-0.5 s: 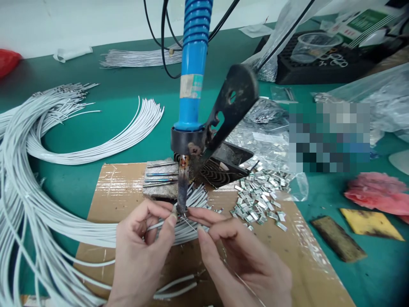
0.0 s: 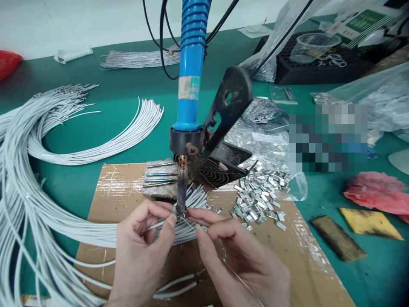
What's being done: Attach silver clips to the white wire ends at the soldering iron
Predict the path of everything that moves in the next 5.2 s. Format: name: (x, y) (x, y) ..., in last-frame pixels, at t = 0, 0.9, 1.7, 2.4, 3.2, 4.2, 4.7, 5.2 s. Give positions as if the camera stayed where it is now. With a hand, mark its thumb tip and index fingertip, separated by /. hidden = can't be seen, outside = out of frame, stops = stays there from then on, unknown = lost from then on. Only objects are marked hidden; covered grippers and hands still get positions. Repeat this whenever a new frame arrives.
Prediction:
thin solder wire: (225, 263) (224, 263) (222, 261) (221, 262) (239, 282) (302, 301) (292, 302) (294, 305)
white cable: (155, 226) (155, 227) (156, 227) (154, 228) (159, 267) (107, 282) hidden hidden
white cable: hidden hidden hidden hidden hidden (163, 261) (212, 306) (191, 272)
white cable: hidden hidden hidden hidden hidden hidden (186, 301) (186, 264)
small silver clip: (183, 216) (184, 216) (184, 217) (181, 218) (191, 247) hidden hidden hidden
small silver clip: hidden hidden hidden hidden hidden hidden (233, 234) (233, 256)
left hand: (173, 213)/(171, 223) (174, 216)/(171, 225) (171, 215)/(172, 225) (170, 216)/(169, 227) (170, 252)/(172, 265) (125, 263)/(133, 259) (208, 302)/outside (202, 270)/(182, 280)
right hand: (198, 228)/(202, 251) (196, 230)/(199, 245) (197, 229)/(198, 244) (196, 229)/(196, 245) (199, 239)/(200, 260) (326, 278)/(257, 277) (236, 237)/(231, 236) (236, 252)/(227, 252)

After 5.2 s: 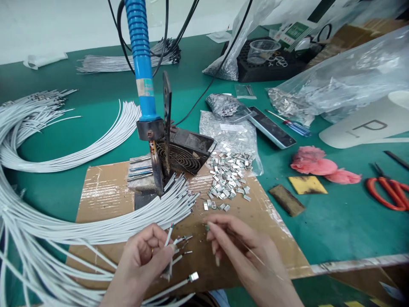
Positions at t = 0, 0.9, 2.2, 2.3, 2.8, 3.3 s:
thin solder wire: (249, 250) (214, 262) (217, 257) (217, 256) (198, 274) (217, 251)
white cable: (173, 244) (165, 245) (151, 254) (152, 253) (156, 244) (147, 250)
white cable: (168, 239) (155, 240) (148, 238) (150, 239) (151, 236) (139, 234)
small silver clip: (207, 226) (172, 244) (171, 246) (171, 245) (165, 239) (166, 242)
left hand: (179, 238)/(167, 254) (171, 238)/(161, 255) (174, 244)/(158, 256) (172, 242)/(158, 256) (169, 233)/(165, 244) (170, 238)/(159, 247)
right hand: (208, 222)/(204, 225) (172, 243)/(164, 247) (166, 255)/(170, 261) (165, 253)/(173, 258) (174, 244)/(162, 249) (177, 233)/(169, 232)

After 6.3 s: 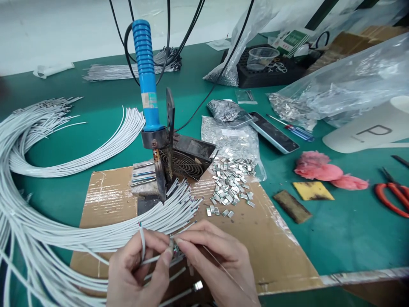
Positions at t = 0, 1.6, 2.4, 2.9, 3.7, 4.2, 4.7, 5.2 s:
thin solder wire: (220, 265) (198, 242) (201, 230) stops
white cable: (153, 259) (146, 224) (145, 217) stops
white cable: (143, 244) (139, 211) (137, 206) stops
small silver clip: (175, 246) (167, 208) stops
left hand: (176, 248)/(169, 258) (162, 214)/(160, 220) (158, 208)/(160, 212) (159, 207)/(159, 211) (159, 209)/(159, 212) (162, 207)/(159, 211) (160, 210)/(157, 213) (162, 208)/(160, 212)
right hand: (178, 240)/(171, 240) (182, 221)/(185, 238) (182, 210)/(185, 227) (183, 210)/(184, 228) (181, 210)/(183, 227) stops

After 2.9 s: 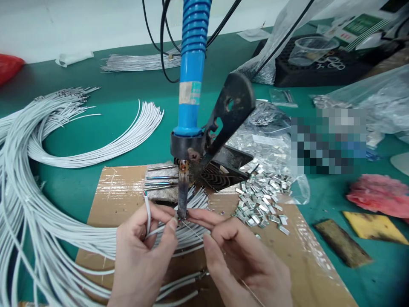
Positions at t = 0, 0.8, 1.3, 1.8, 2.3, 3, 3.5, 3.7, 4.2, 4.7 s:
right hand: (204, 231)/(206, 255) (202, 230)/(205, 253) (201, 230)/(204, 253) (199, 230)/(203, 252) (199, 229)/(204, 253) (199, 229)/(203, 252) (197, 231)/(202, 253) (197, 230)/(201, 253) (197, 231)/(200, 248) (194, 230)/(197, 247)

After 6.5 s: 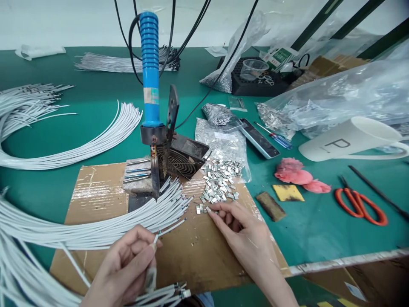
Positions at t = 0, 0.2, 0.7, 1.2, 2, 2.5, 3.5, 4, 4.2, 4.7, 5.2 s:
thin solder wire: (252, 244) (256, 249) (229, 254) (216, 250) (204, 265) (203, 255) (204, 265) (203, 265) (193, 271) (197, 258) (192, 259)
white cable: (154, 243) (157, 242) (157, 243) (155, 251) (158, 244) (160, 253) (157, 254) (147, 262) (144, 257) (140, 252) (141, 256)
small silver clip: (207, 209) (208, 212) (191, 236) (179, 235) (165, 242) (168, 252) (166, 253) (165, 247) (163, 243) (162, 243) (163, 251)
left hand: (161, 239)/(159, 251) (162, 237)/(165, 234) (163, 233)/(158, 250) (161, 233)/(165, 255) (161, 237)/(154, 254) (162, 247)/(153, 265) (164, 246)/(155, 269) (160, 247)/(158, 267) (162, 240)/(155, 261) (155, 240)/(153, 248) (168, 240)/(153, 253)
right hand: (213, 209)/(211, 209) (213, 213)/(212, 219) (181, 237)/(191, 245) (177, 231)/(177, 240) (165, 244)/(157, 245) (166, 249)/(163, 257) (168, 252)/(157, 253) (167, 249)/(162, 261) (166, 245)/(159, 252) (162, 241)/(155, 245) (165, 241)/(159, 252)

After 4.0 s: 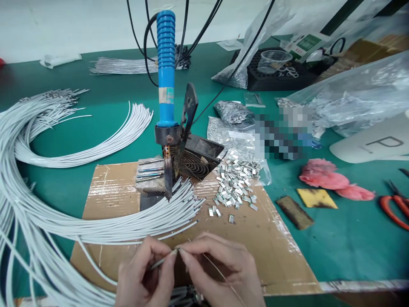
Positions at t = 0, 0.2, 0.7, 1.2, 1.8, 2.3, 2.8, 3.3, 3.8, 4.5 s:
thin solder wire: (219, 271) (208, 276) (212, 263) (206, 264) (210, 257) (213, 251) (219, 257) (212, 261) (212, 265) (213, 271)
white cable: (159, 262) (157, 256) (153, 251) (154, 255) (164, 250) (150, 252) (148, 252) (147, 252) (161, 240) (164, 246)
small silver clip: (178, 248) (175, 244) (175, 245) (176, 252) (172, 249) (180, 250) (188, 243) (169, 242) (169, 239) (171, 246)
left hand: (173, 248)/(170, 268) (175, 241)/(167, 262) (167, 241)/(165, 248) (181, 242)/(165, 254) (177, 245)/(162, 256) (172, 244)/(160, 252) unknown
right hand: (180, 251)/(174, 262) (178, 247)/(172, 253) (175, 243)/(168, 245) (177, 242)/(172, 253) (179, 250)/(160, 249) (180, 239)/(173, 239) (190, 234)/(183, 245) (171, 244)/(163, 244) (181, 250)/(167, 241) (177, 250)/(162, 243)

